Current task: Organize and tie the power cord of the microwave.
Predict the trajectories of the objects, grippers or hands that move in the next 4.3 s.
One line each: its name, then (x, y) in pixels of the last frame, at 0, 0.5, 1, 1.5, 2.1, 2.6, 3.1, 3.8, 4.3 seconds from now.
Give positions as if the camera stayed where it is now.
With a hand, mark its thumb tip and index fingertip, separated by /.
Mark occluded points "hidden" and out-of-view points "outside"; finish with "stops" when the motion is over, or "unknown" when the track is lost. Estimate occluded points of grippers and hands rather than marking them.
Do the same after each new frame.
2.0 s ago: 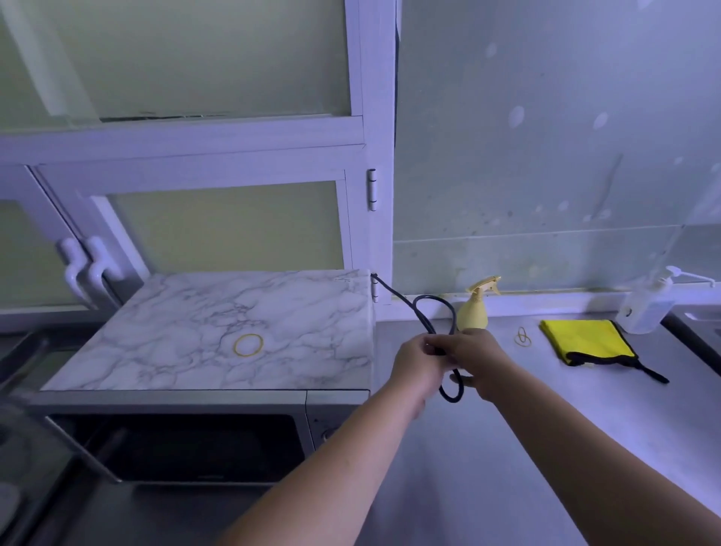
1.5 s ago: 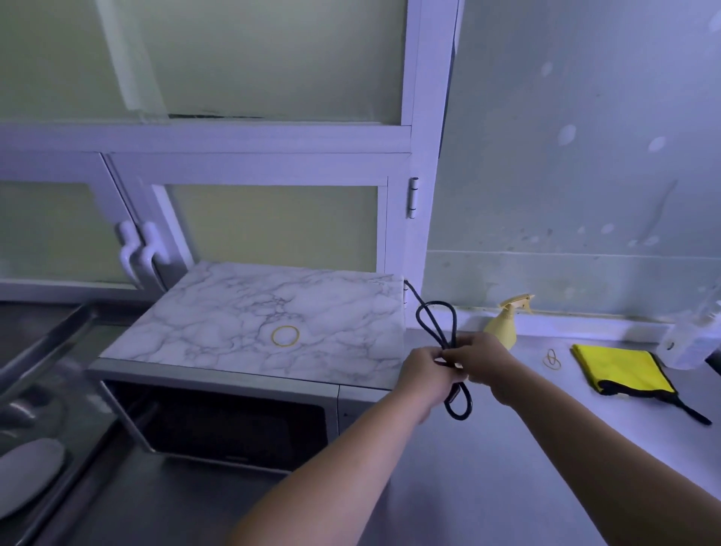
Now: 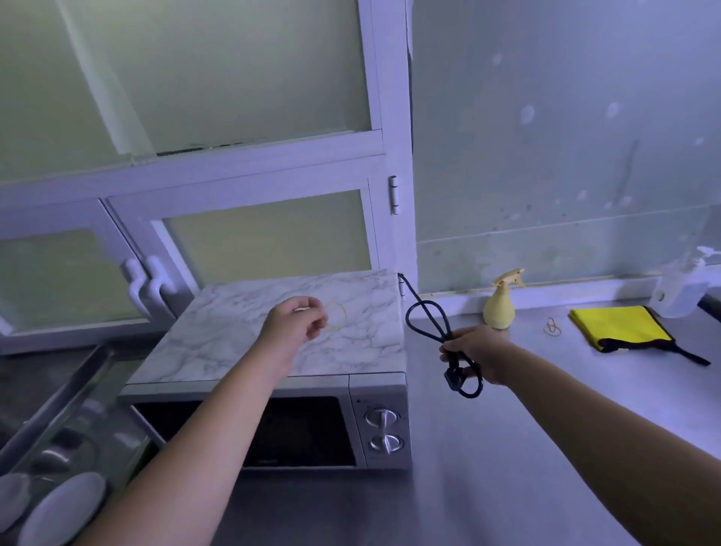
black power cord: (451, 346) (455, 348) (456, 347) (463, 333) (473, 330) (469, 324) (464, 332) (465, 344) (451, 348)
left hand: (321, 315)/(321, 309) (375, 307)/(371, 305) (417, 323)/(424, 345) (475, 327)/(470, 337) (478, 327)/(483, 332) (475, 323)/(478, 331) (468, 329)/(470, 337) (464, 332)/(472, 340) (452, 337)/(460, 343)
right hand: (448, 350)/(443, 348) (452, 352)/(446, 350) (455, 350)/(448, 349) (467, 342)/(455, 343) (495, 344)/(482, 341) (484, 328)/(487, 342) (474, 335)/(475, 347) (487, 395)/(496, 411) (471, 392)/(467, 428)

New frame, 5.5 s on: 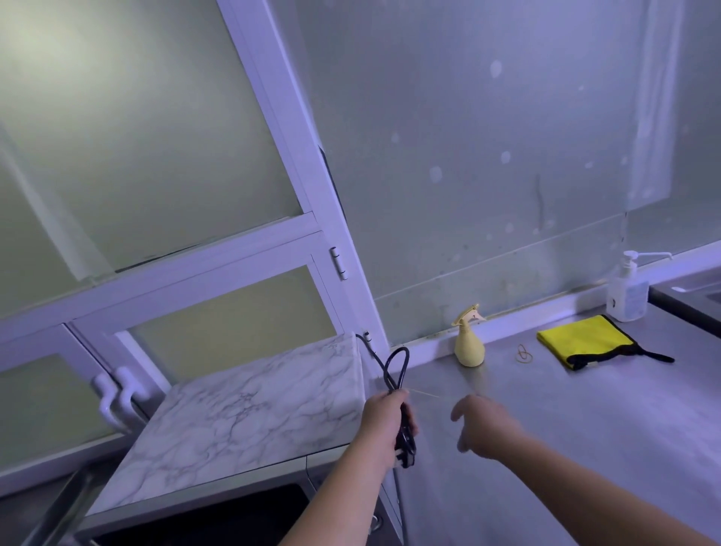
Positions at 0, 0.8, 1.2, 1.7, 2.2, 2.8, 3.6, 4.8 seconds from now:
black power cord: (400, 405) (388, 410) (401, 412) (422, 405) (430, 411) (425, 408) (433, 414) (432, 417)
yellow rubber band: (429, 395) (397, 387) (410, 393) (429, 406) (412, 414) (413, 400) hidden (444, 435)
left hand: (409, 398)/(412, 407) (397, 410)/(399, 407) (413, 413)/(411, 410) (432, 443)/(432, 434) (406, 423)/(409, 439) (406, 430)/(403, 418) (445, 417)/(442, 422) (431, 409)/(455, 420)
right hand: (457, 444)/(451, 417) (390, 389)/(422, 449) (399, 376)/(393, 446) (399, 394)/(406, 422) (416, 421)/(427, 426) (432, 410)/(417, 425) (463, 444)/(452, 437) (451, 456)/(449, 472)

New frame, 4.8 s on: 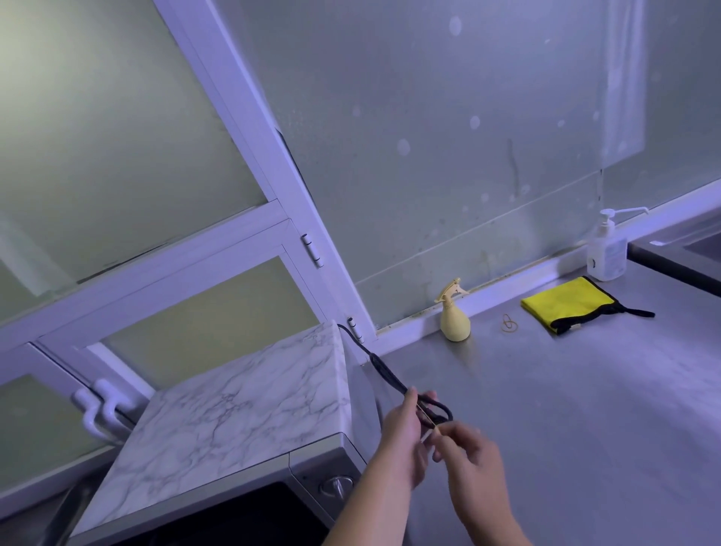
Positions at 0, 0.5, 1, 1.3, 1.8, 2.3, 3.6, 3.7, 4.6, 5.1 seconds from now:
black power cord: (415, 399) (407, 398) (403, 403) (405, 409) (389, 410) (385, 415) (413, 434) (410, 434) stops
yellow rubber band: (426, 417) (423, 416) (418, 423) (417, 436) (391, 410) (387, 415) (417, 438) (414, 437) hidden hidden
marble-topped microwave: (225, 454) (225, 454) (225, 454) (225, 454) (225, 454) (225, 454) (225, 454) (225, 454) (209, 485) (185, 485)
left hand: (413, 391)/(438, 400) (407, 389)/(433, 400) (406, 391)/(433, 400) (404, 395)/(432, 407) (406, 432)/(415, 440) (397, 437)/(408, 444) (240, 468)/(165, 487) (239, 469)/(166, 493) (123, 539)/outside (124, 514)/(87, 545)
right hand: (431, 439)/(430, 455) (442, 434)/(437, 450) (435, 441)/(431, 467) (455, 423)/(452, 462) (428, 401)/(439, 401) (418, 403)/(416, 397) (426, 448)/(419, 443) (431, 454)/(421, 449) (312, 446)/(343, 424) (300, 438)/(351, 422)

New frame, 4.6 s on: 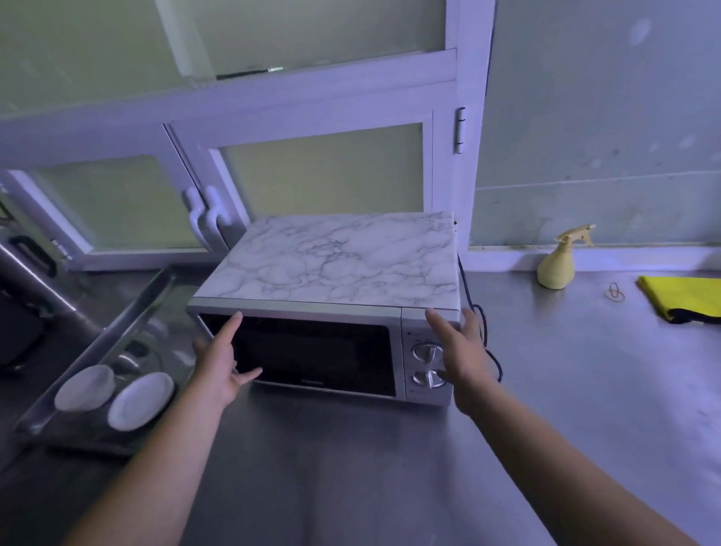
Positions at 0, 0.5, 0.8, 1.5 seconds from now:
marble-topped microwave: (336, 302) (306, 295) (311, 283) (316, 286)
left hand: (244, 314)/(223, 324) (242, 297)/(203, 309) (249, 284)/(210, 307) (247, 287)/(211, 300)
right hand: (430, 311)/(452, 306) (412, 300)/(462, 308) (415, 284)/(457, 294) (430, 317)/(462, 324)

